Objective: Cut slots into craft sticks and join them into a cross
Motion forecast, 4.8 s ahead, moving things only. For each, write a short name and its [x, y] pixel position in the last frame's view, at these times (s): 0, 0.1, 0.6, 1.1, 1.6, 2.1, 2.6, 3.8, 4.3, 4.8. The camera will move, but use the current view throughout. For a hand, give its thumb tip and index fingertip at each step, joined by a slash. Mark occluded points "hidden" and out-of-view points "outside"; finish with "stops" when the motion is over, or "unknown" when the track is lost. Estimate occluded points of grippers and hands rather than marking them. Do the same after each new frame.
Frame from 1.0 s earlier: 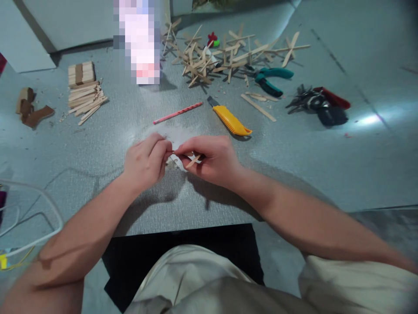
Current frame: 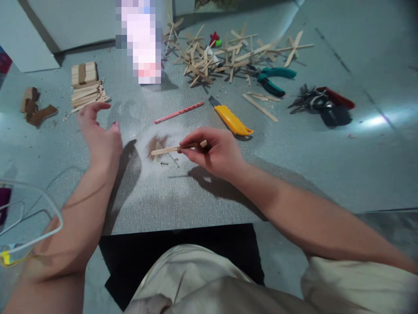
flat wooden craft stick: [203, 144] [203, 143] [198, 151] [201, 155] [202, 138] [199, 137] [193, 138] [175, 142] [178, 144] [174, 150]
thin wooden stick: [175, 149] [175, 149] [176, 150] [176, 150] [178, 151] [176, 151] [173, 152] [166, 138] [170, 137] [176, 143]
left hand: [122, 116]/[114, 105] [123, 116]/[119, 109] [174, 151]/[173, 152] [167, 154]/[163, 165] [170, 155]/[166, 164] [174, 155]/[172, 141] [177, 158]/[175, 146] [168, 146]/[167, 136] [172, 150]/[169, 139] [178, 157]/[175, 144]
right hand: [178, 152]/[179, 149] [177, 151]/[179, 148] [178, 153]/[175, 152] [181, 155]/[180, 159] [175, 156]/[181, 148] [177, 156]/[181, 148] [173, 157]/[178, 151] [180, 149]/[177, 150] [181, 148]/[177, 151] [180, 152]/[176, 156]

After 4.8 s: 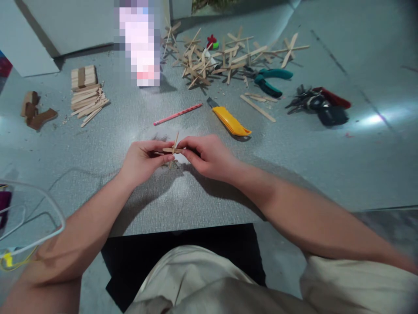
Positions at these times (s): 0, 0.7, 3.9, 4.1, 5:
flat wooden craft stick: [174, 151] [174, 149] hidden [200, 183] [191, 143]
thin wooden stick: [176, 144] [167, 147] [163, 147] [160, 143] [138, 128]
left hand: [177, 158]/[175, 146] [174, 153]/[171, 146] [160, 152]/[162, 154] [155, 148]/[158, 153] [146, 131]/[142, 126]
right hand: [180, 153]/[176, 157] [178, 152]/[178, 153] [202, 185]/[196, 192] [200, 177]/[184, 174] [183, 149]/[185, 141]

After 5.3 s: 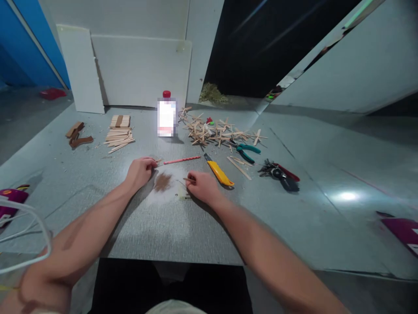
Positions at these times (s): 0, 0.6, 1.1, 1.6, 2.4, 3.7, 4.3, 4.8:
red pencil: [182, 160] [182, 160] [182, 160] [182, 160] [181, 162] [191, 190] stops
clear plastic triangle ruler: [184, 190] [184, 190] [184, 190] [184, 190] [184, 190] [172, 184] stops
left hand: [161, 166]/[159, 159] [161, 165]/[158, 159] [175, 183]/[180, 179] [182, 204]/[188, 188] [177, 193]/[185, 194] [166, 193]/[165, 182] [164, 193]/[161, 182] [164, 189]/[161, 182]
right hand: [182, 183]/[185, 176] [181, 179]/[182, 174] [184, 176]/[184, 174] [184, 173]/[185, 166] [186, 169]/[187, 161] [178, 187]/[180, 174] stops

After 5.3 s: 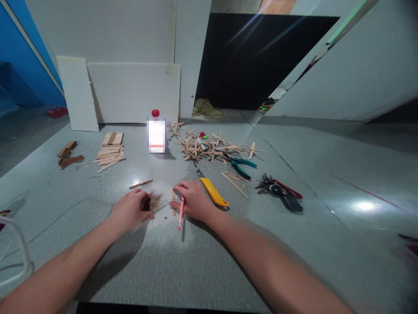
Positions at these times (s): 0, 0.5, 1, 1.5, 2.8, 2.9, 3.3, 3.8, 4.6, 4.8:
red pencil: [182, 211] [182, 212] [184, 215] [185, 218] [186, 219] [186, 219] [185, 219] [186, 220] [188, 215] [188, 215]
clear plastic triangle ruler: [159, 206] [159, 206] [158, 204] [161, 206] [163, 206] [164, 207] [164, 206] [165, 205] [167, 202] [167, 201]
left hand: [152, 216]/[150, 204] [154, 207]/[150, 202] [157, 196]/[155, 196] [162, 209]/[166, 200] [158, 214]/[170, 205] [162, 214]/[172, 209] [166, 212]/[170, 201] [169, 215]/[169, 206] [173, 216]/[172, 204] [173, 217]/[172, 203]
right hand: [170, 204]/[173, 193] [170, 205]/[173, 193] [174, 212]/[171, 193] [172, 215]/[170, 195] [171, 214]/[169, 196] [171, 214]/[169, 196] [171, 216]/[169, 196] [170, 215]/[170, 195] [174, 212]/[173, 198] [174, 213]/[173, 198]

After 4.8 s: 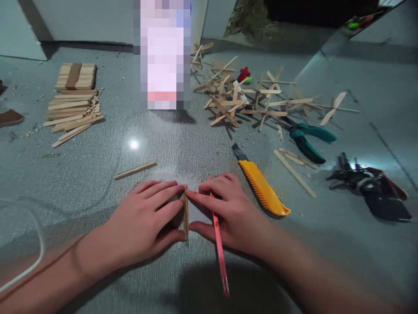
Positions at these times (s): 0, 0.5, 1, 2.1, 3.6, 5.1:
red pencil: [218, 237] [220, 243] [217, 244] [221, 249] [273, 245] [271, 244]
left hand: [189, 233]/[185, 207] [186, 225]/[184, 197] [187, 228]/[182, 195] [190, 242]/[184, 200] [187, 239]/[184, 198] [186, 238]/[185, 199]
right hand: [188, 220]/[185, 196] [190, 221]/[184, 198] [185, 229]/[183, 199] [190, 224]/[187, 203] [199, 220]/[211, 228] [198, 218]/[210, 230]

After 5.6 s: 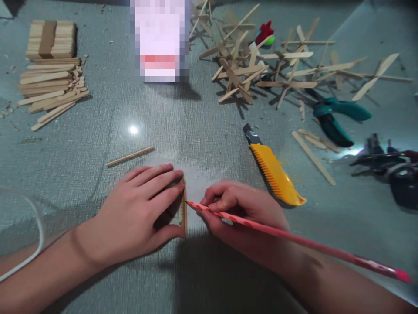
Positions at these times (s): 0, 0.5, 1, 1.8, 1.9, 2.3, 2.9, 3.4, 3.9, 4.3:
right hand: [200, 209]/[215, 221] [201, 209]/[216, 220] [200, 208]/[214, 219] [200, 208]/[215, 219] [200, 208]/[214, 219] [199, 209]/[216, 226] [199, 209]/[218, 225] [198, 206]/[218, 225] [199, 212]/[223, 229] [199, 206]/[219, 221]

